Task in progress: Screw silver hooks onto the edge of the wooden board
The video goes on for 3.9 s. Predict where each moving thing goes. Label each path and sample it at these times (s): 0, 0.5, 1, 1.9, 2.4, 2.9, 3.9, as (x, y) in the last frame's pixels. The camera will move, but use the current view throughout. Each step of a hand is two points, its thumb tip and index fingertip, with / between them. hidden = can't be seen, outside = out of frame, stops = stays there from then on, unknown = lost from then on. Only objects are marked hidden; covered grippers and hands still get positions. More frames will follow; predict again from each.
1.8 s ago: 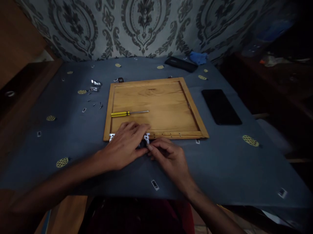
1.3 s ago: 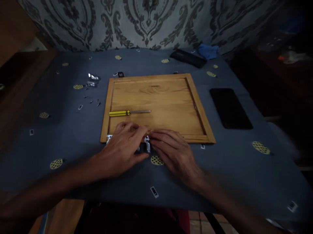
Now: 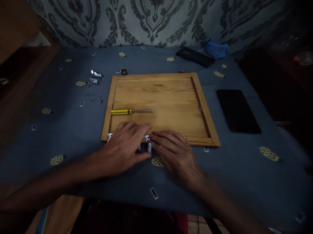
left hand: (148, 153)/(152, 131) (150, 153)/(153, 131) (148, 153)/(152, 130) (149, 152)/(152, 131) (150, 152)/(152, 132) (149, 152)/(151, 132) (133, 120)/(132, 108)
right hand: (153, 148)/(145, 144) (153, 148)/(144, 144) (165, 143)/(156, 138) (158, 146)/(151, 141) (159, 149)/(151, 147) (158, 149)/(150, 147) (160, 148)/(150, 149)

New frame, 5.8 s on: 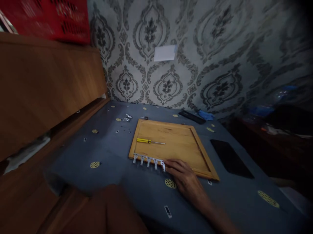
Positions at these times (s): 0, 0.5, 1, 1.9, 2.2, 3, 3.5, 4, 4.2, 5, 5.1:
small metal screw: hidden hidden hidden hidden hidden (161, 154) (165, 157) (165, 158) stops

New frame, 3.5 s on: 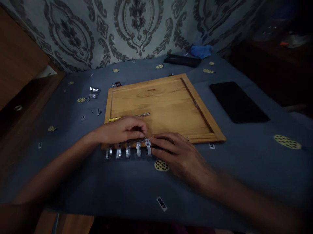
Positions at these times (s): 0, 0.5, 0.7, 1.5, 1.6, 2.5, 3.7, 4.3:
left hand: (145, 135)/(143, 138) (139, 130)/(139, 133) (146, 134)/(144, 139) (148, 136)/(144, 141) (148, 137)/(144, 141) (148, 139)/(142, 142) (151, 138)/(146, 139) (150, 140)/(147, 140)

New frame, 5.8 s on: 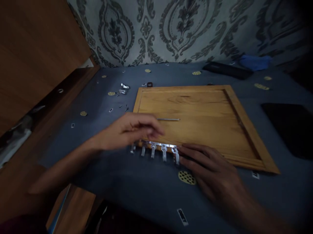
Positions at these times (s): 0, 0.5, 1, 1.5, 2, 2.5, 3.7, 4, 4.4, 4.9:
left hand: (156, 133)/(162, 140) (128, 105)/(129, 104) (116, 98)/(114, 95) (119, 96)/(117, 93) (120, 98)/(117, 94) (118, 102)/(116, 97) (114, 102)/(116, 103) (113, 102)/(116, 103) (113, 103)/(115, 104) (117, 106)/(114, 101)

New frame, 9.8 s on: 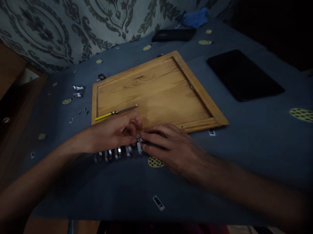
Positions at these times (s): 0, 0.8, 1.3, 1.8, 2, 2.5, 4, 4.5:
left hand: (140, 142)/(141, 130) (142, 141)/(142, 132) (141, 139)/(141, 132) (124, 132)/(137, 132) (121, 136)/(141, 138) (122, 138)/(138, 143) (105, 117)/(105, 115) (100, 117)/(98, 115)

